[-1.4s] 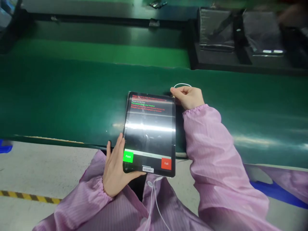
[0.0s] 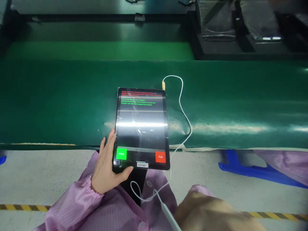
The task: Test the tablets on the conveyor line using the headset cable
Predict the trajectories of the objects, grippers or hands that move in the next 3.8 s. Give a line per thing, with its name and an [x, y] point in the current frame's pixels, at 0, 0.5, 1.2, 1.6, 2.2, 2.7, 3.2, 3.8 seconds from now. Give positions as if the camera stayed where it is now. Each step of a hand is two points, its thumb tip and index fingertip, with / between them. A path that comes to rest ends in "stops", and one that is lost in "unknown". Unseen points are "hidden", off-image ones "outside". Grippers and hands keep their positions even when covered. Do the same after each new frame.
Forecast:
white headset cable with yellow plug: [181, 111] [177, 111] [165, 76] [160, 73] [166, 72] [165, 74] stops
left hand: [129, 161]/[115, 134] [127, 160]/[114, 134] [126, 163]/[108, 137] [134, 164]/[109, 137] [120, 151]/[107, 125] [122, 152]/[108, 125] [112, 127]/[112, 110] [113, 137]/[121, 126]

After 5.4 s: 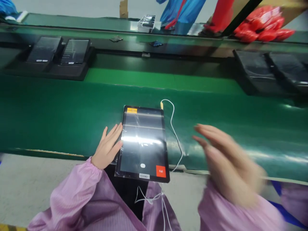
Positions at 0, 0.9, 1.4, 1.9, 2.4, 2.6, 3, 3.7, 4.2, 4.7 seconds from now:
black tablet: [143, 142] [143, 142] [143, 142] [143, 142] [145, 143] [149, 142] [148, 159] [144, 151] [147, 148] [151, 163]
white headset cable with yellow plug: [172, 125] [172, 125] [172, 125] [172, 125] [172, 125] [172, 125] [172, 125] [172, 125] [181, 105] [180, 104]
left hand: [120, 139]/[123, 124] [121, 140]/[124, 125] [122, 147]/[130, 139] [118, 143]/[123, 127] [122, 139]/[126, 129] [120, 141]/[124, 130] [116, 140]/[122, 131] [116, 158]/[118, 141] [117, 145]/[124, 137] [124, 149]/[125, 139]

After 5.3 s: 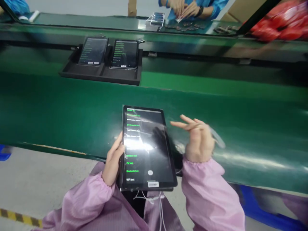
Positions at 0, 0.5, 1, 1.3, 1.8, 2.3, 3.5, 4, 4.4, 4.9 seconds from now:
black tablet: [147, 147] [146, 144] [148, 146] [149, 148] [173, 135] [234, 84] [235, 17] stops
white headset cable with yellow plug: [216, 136] [184, 106] [189, 106] [217, 110] [239, 118] [263, 128] [220, 78] [184, 85] stops
left hand: [125, 143]/[123, 131] [124, 141]/[123, 130] [126, 141]/[122, 132] [133, 167]/[119, 138] [145, 167]/[141, 129] [189, 132]/[181, 100] [182, 93]/[187, 88] [164, 94]/[163, 96] [165, 91]/[162, 98] [164, 86]/[160, 100]
right hand: [194, 125]/[184, 128] [171, 109]/[167, 115] [174, 106]/[170, 113] [196, 110]/[191, 115] unknown

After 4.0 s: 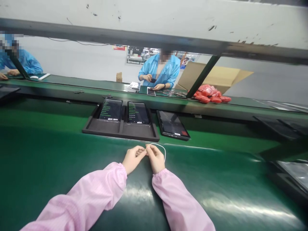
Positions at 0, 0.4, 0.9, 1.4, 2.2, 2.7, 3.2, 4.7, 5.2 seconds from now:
white headset cable with yellow plug: [160, 146] [162, 147] [161, 149] [162, 150] [166, 157] [170, 169] [166, 167] hidden hidden
black tray holding two tablets: [7, 94] [7, 94] [7, 94] [7, 94] [7, 94] [7, 94] [7, 94] [7, 94] [5, 104]
left hand: [146, 152]/[146, 152] [146, 150]/[145, 154] [145, 147]/[143, 157] [145, 147]/[142, 159] [147, 148]/[142, 152] [147, 159]/[145, 169] [143, 157]/[142, 168] [20, 122]/[5, 119] [18, 119]/[14, 116]
right hand: [147, 146]/[145, 146] [148, 146]/[147, 147] [150, 145]/[149, 158] [148, 146]/[149, 159] [173, 148]/[170, 144] [152, 159]/[148, 159] [142, 168]/[142, 166] unknown

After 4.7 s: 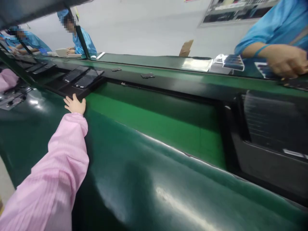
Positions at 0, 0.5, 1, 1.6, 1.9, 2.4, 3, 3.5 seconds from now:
black tray holding two tablets: [76, 82] [80, 83] [101, 110] [116, 181] outside stops
left hand: [85, 100]/[76, 95] [85, 96]/[82, 93] [122, 144]/[121, 142] unknown

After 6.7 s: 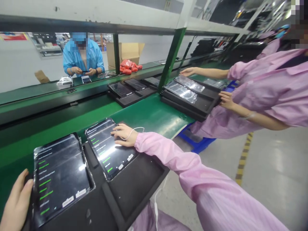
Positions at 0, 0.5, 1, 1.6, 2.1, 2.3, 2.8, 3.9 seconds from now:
white headset cable with yellow plug: [136, 129] [131, 141] [129, 139] [130, 138] [131, 138] [129, 139] [129, 140] [173, 104]
black tray holding two tablets: [99, 180] [99, 180] [99, 180] [99, 180] [99, 180] [99, 180] [99, 180] [99, 139]
right hand: [114, 143]/[115, 140] [115, 153]/[114, 153] [113, 153]/[113, 151] [114, 152]/[113, 149] [114, 152]/[113, 150] [113, 152]/[112, 150] [113, 151]/[111, 147] [156, 107]/[158, 106]

